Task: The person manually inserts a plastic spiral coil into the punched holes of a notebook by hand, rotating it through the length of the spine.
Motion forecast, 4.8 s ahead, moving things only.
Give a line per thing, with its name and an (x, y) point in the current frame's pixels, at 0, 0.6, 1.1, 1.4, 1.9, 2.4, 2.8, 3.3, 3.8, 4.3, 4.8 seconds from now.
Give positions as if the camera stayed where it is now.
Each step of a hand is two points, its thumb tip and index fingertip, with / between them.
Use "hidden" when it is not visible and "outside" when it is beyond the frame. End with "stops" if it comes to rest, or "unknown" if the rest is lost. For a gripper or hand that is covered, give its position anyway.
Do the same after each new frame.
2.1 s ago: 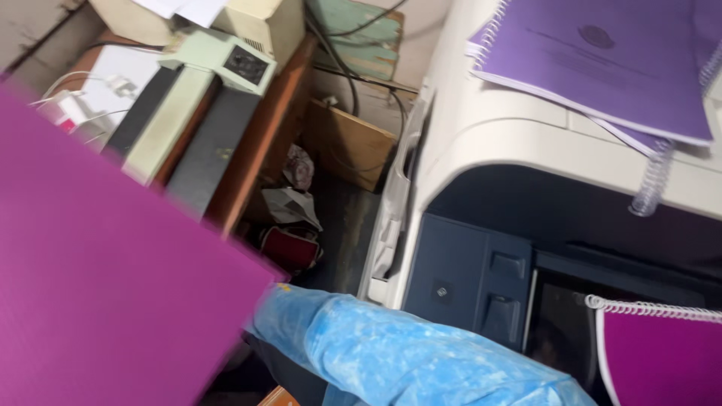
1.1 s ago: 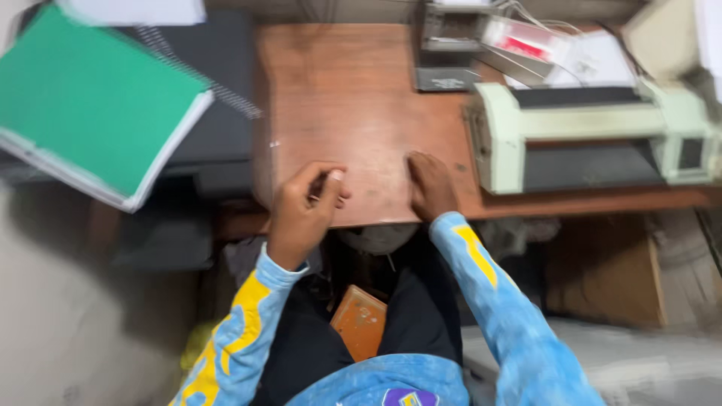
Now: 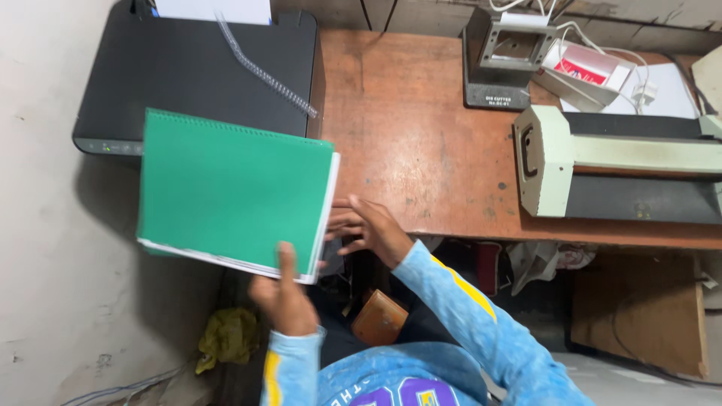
green-covered punched notebook: (237, 194) (383, 240) (430, 173) (425, 180) (418, 192) (413, 219) (404, 236) (405, 240) (404, 235) (395, 245) (335, 335)
clear plastic spiral coil: (259, 73) (259, 73) (259, 73) (259, 73) (259, 73) (259, 73) (259, 73) (259, 73) (286, 71) (547, 251) (459, 266)
left hand: (286, 245)/(290, 238) (309, 260)/(326, 241) (382, 199)/(375, 185) (383, 197)/(376, 186) (381, 206)/(374, 197) (448, 184)/(437, 155) (435, 185)/(430, 183) (421, 197)/(426, 186) (427, 190)/(425, 186) (424, 203)/(420, 198) (355, 290)/(347, 282)
right hand: (355, 201)/(335, 209) (446, 217)/(440, 205) (462, 186)/(469, 165) (447, 195)/(455, 177) (456, 207)/(459, 191) (452, 231)/(451, 219) (441, 245)/(439, 230) (377, 134)/(343, 119) (311, 112)/(303, 99) (457, 204)/(449, 190) (429, 269)/(421, 247)

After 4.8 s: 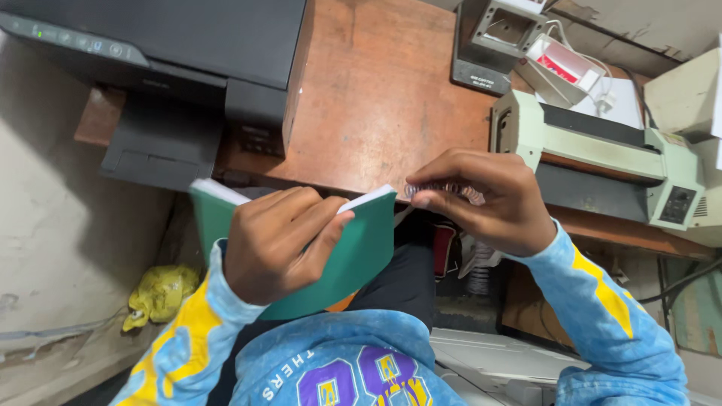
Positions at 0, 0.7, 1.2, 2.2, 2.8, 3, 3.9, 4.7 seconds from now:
green-covered punched notebook: (322, 259) (351, 264) (362, 186) (354, 168) stops
clear plastic spiral coil: (463, 192) (467, 197) (484, 173) (436, 134) (436, 136) (437, 137) (439, 134) (433, 135)
left hand: (347, 214)/(338, 206) (372, 235)/(367, 222) (404, 136)/(409, 131) (424, 137)/(427, 129) (422, 146)/(426, 131) (426, 145)/(425, 132) stops
right hand: (422, 202)/(416, 179) (429, 224)/(426, 199) (444, 138)/(438, 131) (436, 136)/(434, 131) (435, 138)/(434, 136) (435, 141)/(434, 136) (438, 134)/(436, 130) (435, 134)/(434, 144)

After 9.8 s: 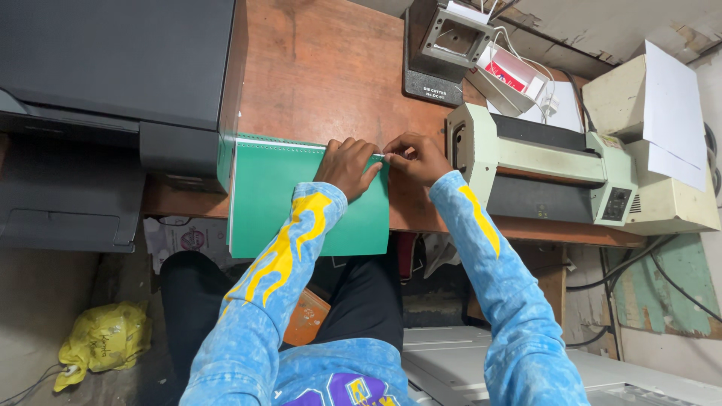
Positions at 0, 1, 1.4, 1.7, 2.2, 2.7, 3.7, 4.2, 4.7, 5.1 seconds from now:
left hand: (379, 167)/(374, 154) (379, 166)/(376, 133) (377, 168)/(378, 137) (377, 168)/(377, 137) (376, 169)/(377, 133) (372, 170)/(376, 129) (367, 169)/(373, 124) (366, 163)/(371, 127) stops
right hand: (389, 158)/(388, 153) (383, 157)/(382, 156) (382, 154)/(383, 156) (384, 157)/(381, 146) (383, 156)/(379, 148) (380, 159)/(380, 147) (376, 152)/(378, 152) (379, 154)/(381, 157) (373, 153)/(374, 154) (372, 156)/(375, 144)

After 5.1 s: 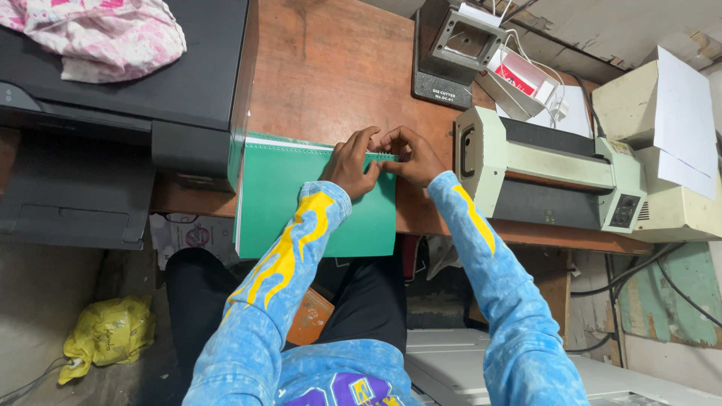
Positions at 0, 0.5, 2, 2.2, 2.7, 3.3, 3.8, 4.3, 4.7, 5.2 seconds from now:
left hand: (373, 164)/(376, 128) (364, 163)/(375, 129) (365, 166)/(358, 157) (365, 165)/(358, 156) (359, 165)/(357, 157) (359, 164)/(358, 155) (358, 165)/(357, 156) (351, 164)/(358, 144) (354, 166)/(358, 149) (349, 167)/(358, 132)
right hand: (380, 158)/(383, 146) (378, 159)/(376, 148) (378, 160)/(375, 158) (376, 161)/(377, 158) (376, 161)/(378, 159) (368, 159)/(372, 154) (372, 163)/(374, 155) (366, 164)/(369, 158) (364, 165)/(369, 156) (365, 164)/(366, 152)

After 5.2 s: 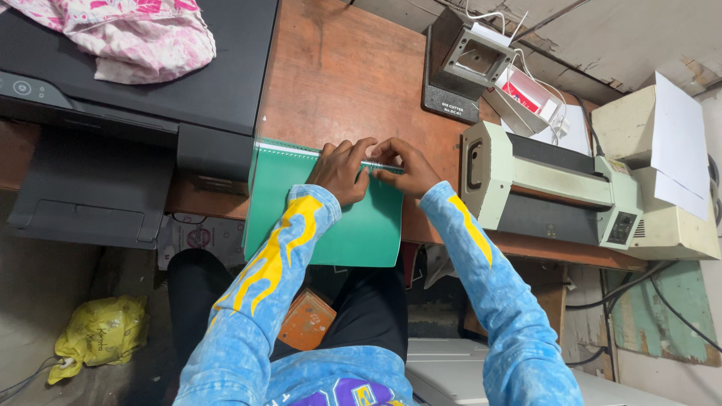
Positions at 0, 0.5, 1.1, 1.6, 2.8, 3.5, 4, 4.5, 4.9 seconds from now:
green-covered punched notebook: (322, 205) (322, 206) (322, 204) (343, 210) (371, 211) (336, 226) stops
clear plastic spiral coil: (386, 166) (382, 168) (384, 166) (396, 168) (526, 205) (385, 184) (450, 207) (449, 208) (380, 185)
left hand: (361, 173)/(373, 140) (357, 174)/(372, 140) (362, 171)/(368, 149) (358, 180)/(346, 160) (420, 194)/(409, 186) (352, 193)/(361, 186) (348, 199)/(361, 187) (346, 201)/(363, 186) (360, 193)/(363, 184)
right hand: (376, 172)/(377, 160) (371, 171)/(376, 158) (374, 170)/(377, 158) (397, 173)/(395, 165) (435, 190)/(436, 181) (380, 190)/(384, 181) (379, 199)/(384, 190) (375, 197)/(380, 188) (382, 190)/(382, 184)

